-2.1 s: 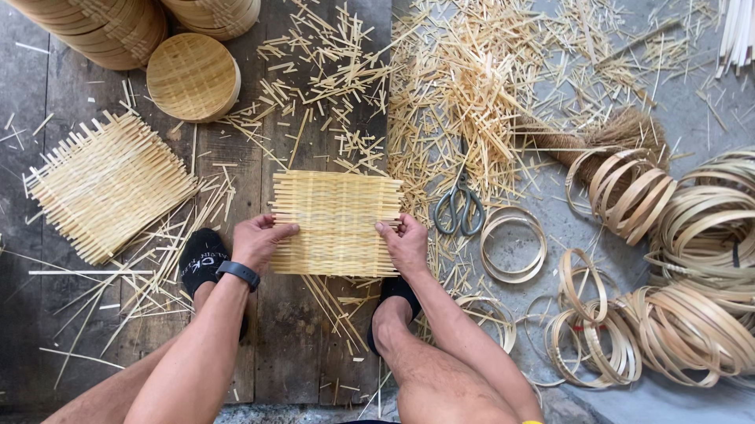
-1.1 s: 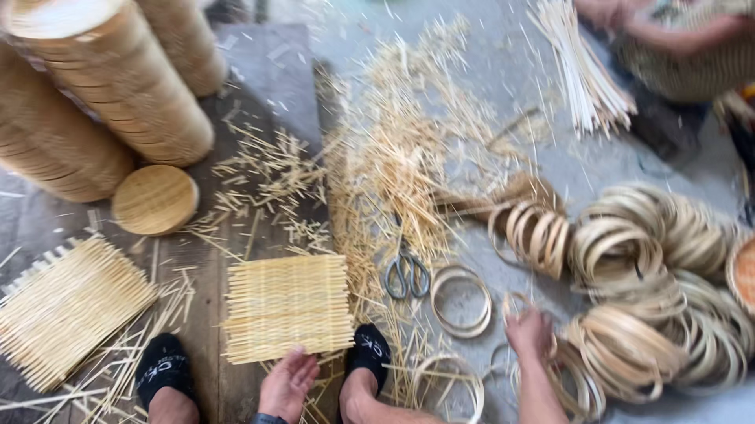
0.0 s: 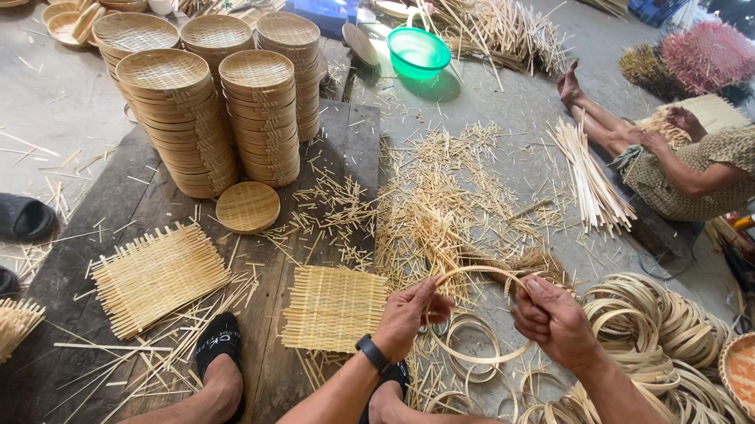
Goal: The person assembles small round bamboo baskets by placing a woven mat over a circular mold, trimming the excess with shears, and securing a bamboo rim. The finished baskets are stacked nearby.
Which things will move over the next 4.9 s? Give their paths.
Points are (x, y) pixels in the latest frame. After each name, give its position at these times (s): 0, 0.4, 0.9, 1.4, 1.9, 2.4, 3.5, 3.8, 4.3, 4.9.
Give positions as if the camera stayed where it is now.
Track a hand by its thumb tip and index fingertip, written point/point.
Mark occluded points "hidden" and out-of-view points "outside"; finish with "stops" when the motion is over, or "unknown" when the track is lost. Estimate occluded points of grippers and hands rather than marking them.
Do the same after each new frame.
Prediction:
woven bamboo mat: (335, 309) (335, 309) (335, 309) (335, 309) (335, 309) (335, 309) (335, 309) (335, 309) (335, 309) (346, 296)
thin bamboo rim hoop: (481, 316) (448, 372) (405, 366) (388, 345) (354, 289) (351, 289) (342, 313) (344, 316) (341, 323) (343, 314)
left hand: (427, 283)/(443, 285) (413, 306)/(426, 309) (378, 271)/(370, 318) (363, 279)/(375, 307) (317, 247)/(322, 264) (311, 254)/(311, 269) (311, 308)/(305, 301) (312, 312)/(307, 307) (307, 318)/(302, 313) (342, 284)/(343, 280)
right hand: (536, 284)/(525, 304) (427, 314)/(427, 305) (378, 319)/(382, 311) (370, 299)/(378, 293) (407, 260)/(398, 280) (397, 255)/(398, 282) (374, 313)/(378, 306) (378, 314)/(381, 310) (373, 321)/(375, 318) (322, 358)/(330, 300)

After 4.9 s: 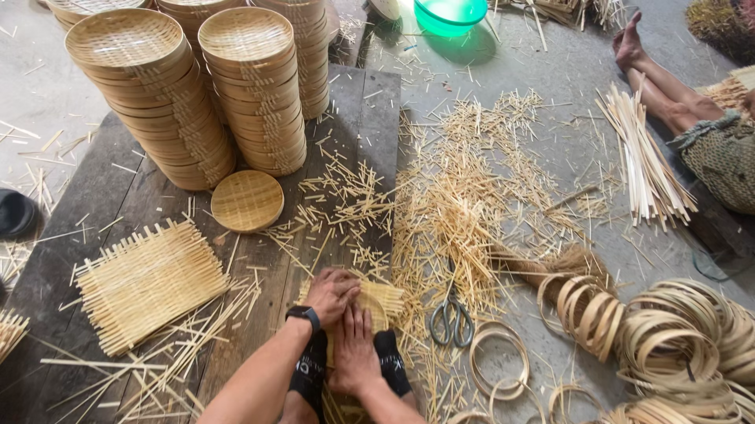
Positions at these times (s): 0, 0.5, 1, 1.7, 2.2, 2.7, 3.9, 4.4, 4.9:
woven bamboo mat: (360, 316) (352, 303) (349, 306) (365, 363) (375, 285) (412, 278) (387, 292) (379, 290) (378, 295)
thin bamboo rim hoop: (356, 323) (353, 318) (351, 312) (349, 328) (359, 325) (381, 319) (375, 331) (366, 321) (367, 331)
round dark wooden mold: hidden hidden hidden (349, 326) (361, 325) (382, 319) (377, 332) (368, 321) (370, 331)
metal shears: (451, 311) (451, 311) (451, 311) (451, 311) (451, 311) (476, 313) (449, 343) (427, 328) (418, 324)
left hand: (356, 289)/(357, 283) (356, 281)/(355, 286) (357, 267)/(355, 273) (347, 362)/(340, 337) (373, 342)/(369, 296) (392, 339)/(373, 293) (379, 359)/(385, 311) (375, 343)/(372, 291) (362, 345)/(383, 302)
right hand: (334, 370)/(342, 309) (364, 281)/(371, 267) (366, 270)/(363, 273) (438, 353)/(455, 338) (466, 359)/(488, 352) (457, 350)/(479, 341) (434, 375)/(453, 381) (427, 350)/(442, 349) (421, 345)/(435, 336)

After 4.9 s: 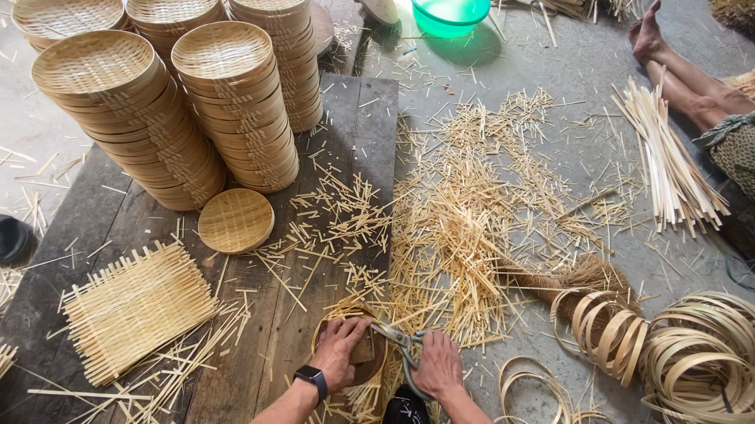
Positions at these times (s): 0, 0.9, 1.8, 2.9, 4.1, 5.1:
woven bamboo mat: (352, 324) (361, 342) (349, 350) (356, 363) (356, 359) hidden
thin bamboo rim hoop: (350, 350) (360, 361) (354, 362) (362, 371) (352, 367) (358, 374)
round dark wooden mold: (353, 350) (362, 361) (356, 361) (364, 370) (353, 367) (361, 374)
metal shears: (403, 343) (417, 352) (418, 355) (422, 372) (419, 359) (413, 357)
left hand: (345, 366)/(367, 319) (371, 394)/(383, 354) (361, 398)/(381, 349) (386, 387)/(360, 341) (362, 405)/(378, 363) (368, 418)/(385, 375)
right hand: (412, 358)/(426, 348) (436, 365)/(442, 361) (429, 369)/(440, 362) (436, 391)/(449, 394) (439, 366)/(446, 369) (430, 378)/(444, 361)

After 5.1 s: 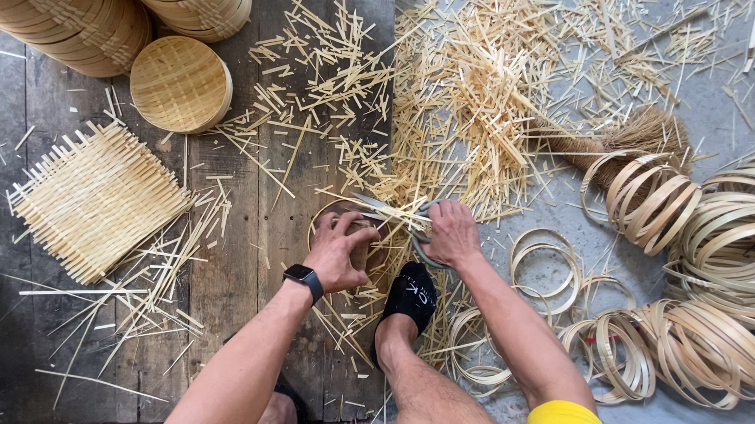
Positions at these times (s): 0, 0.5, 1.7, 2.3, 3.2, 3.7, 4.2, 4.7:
woven bamboo mat: hidden hidden (356, 244) (349, 227) (322, 227) (297, 223) (133, 75) (122, 72)
thin bamboo rim hoop: (348, 238) (349, 234) (356, 244) (349, 227) (322, 227) (297, 223) (133, 75) (122, 72)
round dark wooden mold: (350, 238) (350, 234) (356, 244) (349, 227) (374, 244) (374, 274) (372, 274) (377, 268)
metal shears: (407, 219) (446, 201) (458, 217) stops
left hand: (360, 280)/(376, 239) (344, 207)/(309, 183) (323, 238)/(316, 234) (328, 246)/(333, 244) (296, 194)/(307, 212) (335, 262)/(333, 233) (171, 133)/(184, 119) (163, 131)/(173, 110)
right hand: (425, 235)/(440, 218) (450, 223)/(458, 223) (388, 251)/(387, 251) (378, 250)/(376, 249) (390, 262)/(389, 232) (398, 287)/(394, 246) (399, 284)/(393, 253) (402, 276)/(393, 248)

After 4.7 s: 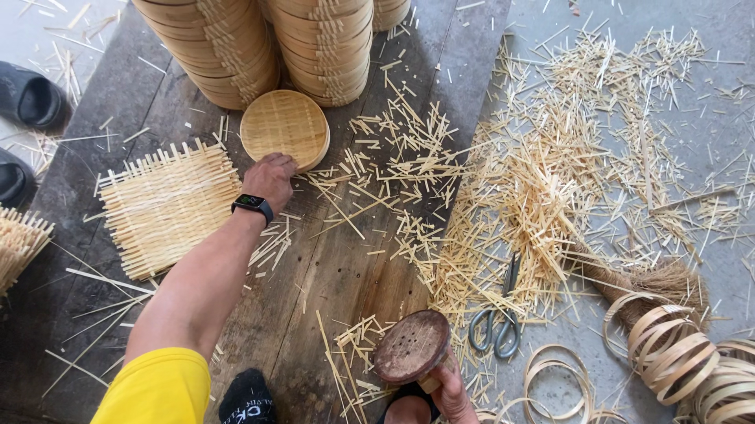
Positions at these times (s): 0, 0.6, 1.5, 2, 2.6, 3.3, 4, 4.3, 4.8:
round dark wooden mold: (413, 347) (392, 299) (377, 293) (377, 293) hidden hidden hidden hidden hidden
woven bamboo mat: (170, 208) (170, 208) (164, 181) (326, 219) (378, 290) (386, 283) (386, 279) (393, 278) (391, 255)
left hand: (282, 175)/(295, 163) (367, 275)/(370, 270) (166, 221)/(169, 214) (311, 264)/(323, 255) (345, 275)/(332, 264) (345, 276)/(324, 255) (365, 319)/(362, 320) (368, 315)/(365, 310) (373, 338)/(372, 337)
right hand: (435, 363)/(428, 333) (428, 303)/(408, 281) (418, 319)/(406, 319) (461, 304)/(425, 296) (416, 302)/(419, 295) (418, 298)/(424, 288) (416, 294)/(425, 282) (419, 289)/(430, 281) (565, 386)/(570, 390)

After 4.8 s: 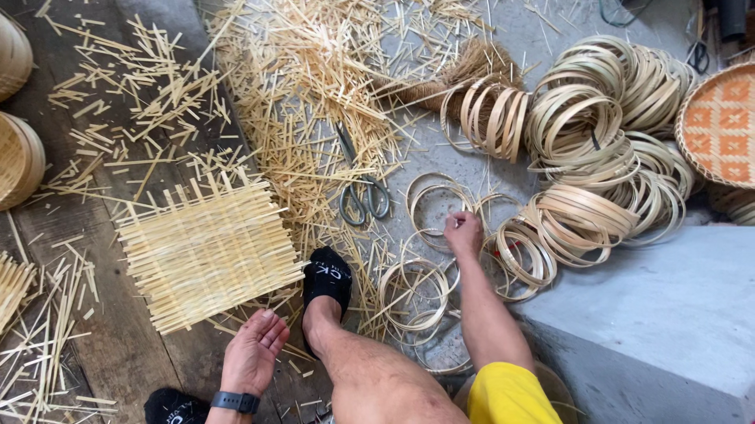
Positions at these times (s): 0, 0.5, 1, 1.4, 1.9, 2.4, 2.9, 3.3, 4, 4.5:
thin bamboo rim hoop: hidden hidden (396, 277) (439, 194) (469, 195) (335, 175) (289, 236) (287, 340) (226, 361) (135, 283)
left hand: (263, 312)/(264, 310) (264, 320)/(269, 318) (257, 298)/(260, 297) (255, 276)/(254, 276) (258, 262)/(257, 258) (311, 186)/(321, 175) (247, 209)/(273, 207) (136, 250)/(193, 267) (81, 231)/(129, 308) outside/(18, 263)
right hand: (450, 217)/(457, 217) (491, 216)/(496, 220) (423, 264)/(420, 257) (472, 190)/(476, 199) (489, 161)/(490, 166) (371, 208)/(366, 205) (398, 183)/(397, 142) (181, 302)/(183, 278) (116, 326)/(143, 306) (185, 178)/(183, 215)

